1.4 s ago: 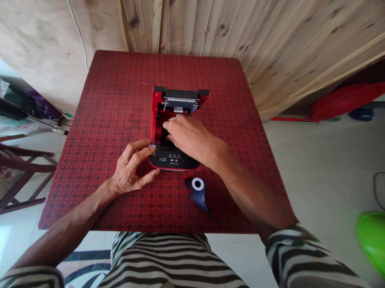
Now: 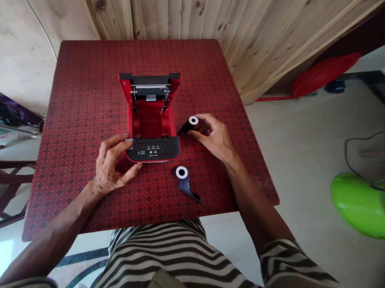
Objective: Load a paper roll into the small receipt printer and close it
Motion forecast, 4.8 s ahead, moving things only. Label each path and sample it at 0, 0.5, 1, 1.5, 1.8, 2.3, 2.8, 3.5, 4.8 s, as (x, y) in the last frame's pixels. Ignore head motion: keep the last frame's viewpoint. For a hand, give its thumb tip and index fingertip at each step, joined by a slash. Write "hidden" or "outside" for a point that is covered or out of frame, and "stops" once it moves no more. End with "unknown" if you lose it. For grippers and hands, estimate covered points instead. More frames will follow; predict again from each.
red and black receipt printer lid: (150, 87) (150, 87) (150, 87) (150, 87) (150, 87) (150, 87) (153, 113) (153, 118) (153, 121)
black paper roll with white ends: (180, 172) (181, 173) (155, 129) (151, 128) (150, 129) (146, 131) hidden hidden hidden
left hand: (142, 164)/(132, 142) (143, 164)/(133, 143) (141, 165)/(132, 144) (142, 165)/(133, 143) (142, 165)/(133, 143) (128, 142)/(118, 108) (147, 165)/(145, 114) (154, 169)/(148, 132) (142, 166)/(131, 144)
right hand: (188, 133)/(191, 120) (182, 175)/(172, 167) (160, 136)/(147, 129) (155, 127)/(150, 129) (154, 126)/(148, 129) (152, 140)/(149, 146) (159, 148)/(149, 145) (160, 155)/(157, 145) (162, 172)/(174, 136)

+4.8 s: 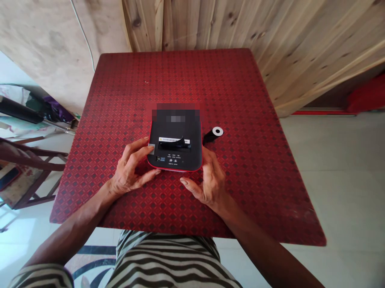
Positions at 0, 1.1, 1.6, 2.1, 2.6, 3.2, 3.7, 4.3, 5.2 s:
red and black receipt printer lid: (176, 128) (177, 122) (182, 96) stops
black paper roll with white ends: (214, 134) (214, 134) (214, 134) (214, 134) (214, 134) (214, 134) (214, 134) (234, 134) (173, 133)
black paper roll with white ends: hidden hidden (171, 136) (170, 137) (174, 133) (209, 181) (199, 182) stops
right hand: (179, 179)/(196, 145) (187, 181)/(199, 145) (196, 144)/(186, 134) (176, 132)/(171, 139) (177, 134)/(171, 132) (213, 188)/(206, 175) (221, 165)/(221, 158) (226, 142)/(226, 128) (178, 133)/(173, 135)

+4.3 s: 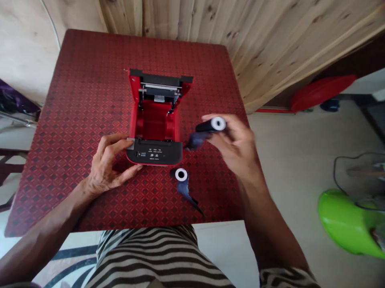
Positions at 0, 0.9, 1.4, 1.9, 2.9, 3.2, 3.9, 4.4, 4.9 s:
red and black receipt printer lid: (160, 86) (160, 86) (160, 86) (160, 86) (160, 86) (160, 86) (160, 86) (160, 86) (159, 112)
black paper roll with white ends: (211, 126) (154, 126) (153, 127) (153, 127) (153, 129) (153, 130) (154, 126) (155, 129) hidden
left hand: (142, 164)/(133, 140) (141, 166)/(132, 141) (139, 168)/(132, 140) (132, 106)/(127, 74) (135, 124)/(130, 105) (143, 128)/(147, 121) (146, 130)/(153, 128) (145, 97)/(146, 49) (149, 158)/(158, 121)
right hand: (204, 134)/(204, 121) (159, 126)/(154, 128) (151, 140)/(148, 144) (154, 141)/(150, 139) (159, 133)/(152, 144) (158, 124)/(149, 127) (157, 124)/(153, 123) (163, 140)/(155, 147) (161, 148)/(152, 147)

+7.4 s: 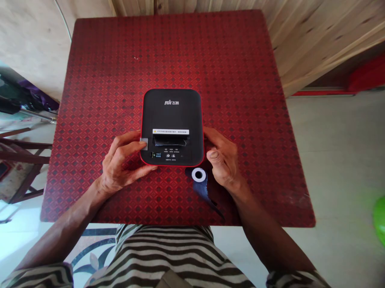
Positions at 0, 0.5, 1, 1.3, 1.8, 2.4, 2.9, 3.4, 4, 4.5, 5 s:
red and black receipt printer lid: (172, 113) (178, 85) (175, 75) stops
black paper roll with white ends: hidden (169, 127) (169, 127) (166, 125) (168, 123) (214, 111) stops
black paper roll with white ends: (196, 174) (196, 174) (196, 174) (196, 174) (196, 174) (196, 174) (196, 174) (227, 173) (169, 125) (167, 125) (165, 127)
left hand: (156, 166)/(147, 143) (156, 166)/(146, 144) (155, 165)/(145, 142) (154, 166)/(145, 141) (155, 165)/(146, 141) (156, 165)/(146, 139) (156, 165)/(148, 139) (156, 165)/(146, 140) (155, 166)/(146, 140) (154, 166)/(146, 140) (146, 147)/(135, 100)
right hand: (210, 153)/(191, 128) (207, 154)/(193, 127) (190, 129)/(171, 128) (166, 118)/(163, 123) (166, 127)/(163, 125) (208, 117)/(212, 109) (208, 176)/(200, 161) (219, 185)/(208, 167) (174, 123)/(171, 130) (176, 121)/(161, 125) (168, 138)/(166, 140)

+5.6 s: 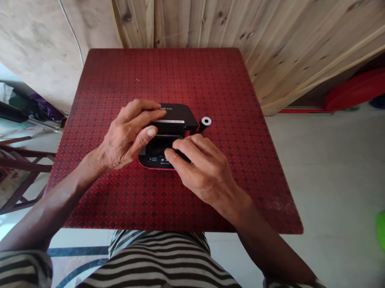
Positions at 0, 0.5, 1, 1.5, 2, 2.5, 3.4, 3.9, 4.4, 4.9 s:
red and black receipt printer lid: (171, 118) (168, 125) (169, 95) stops
black paper roll with white ends: hidden hidden hidden hidden hidden hidden (163, 133) (164, 130) (193, 192) (180, 189)
left hand: (156, 132)/(171, 115) (162, 183)/(168, 138) (159, 176)/(155, 135) (152, 170)/(146, 148) stops
right hand: (175, 154)/(165, 157) (176, 157)/(164, 156) (191, 154)/(190, 140) (196, 162)/(186, 138) (196, 161)/(187, 137) (196, 161)/(187, 136) (167, 129)/(161, 136) (162, 132)/(159, 131) (192, 201)/(188, 184) (186, 204)/(180, 178)

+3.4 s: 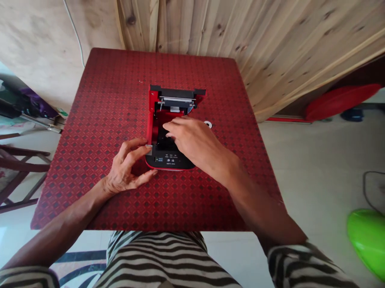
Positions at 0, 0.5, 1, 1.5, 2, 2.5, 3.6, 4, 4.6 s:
black paper roll with white ends: (206, 126) (206, 126) (206, 126) (206, 126) (204, 127) (200, 141) (166, 132) stops
black paper roll with white ends: (167, 134) (168, 131) (199, 191) (183, 190) stops
right hand: (171, 131)/(165, 137) (166, 133)/(164, 132) (198, 200)/(194, 184) (188, 203)/(183, 178) (199, 132)/(200, 122) (201, 153)/(190, 132) (167, 136)/(161, 132) (169, 144)/(161, 149) (169, 142)/(164, 153)

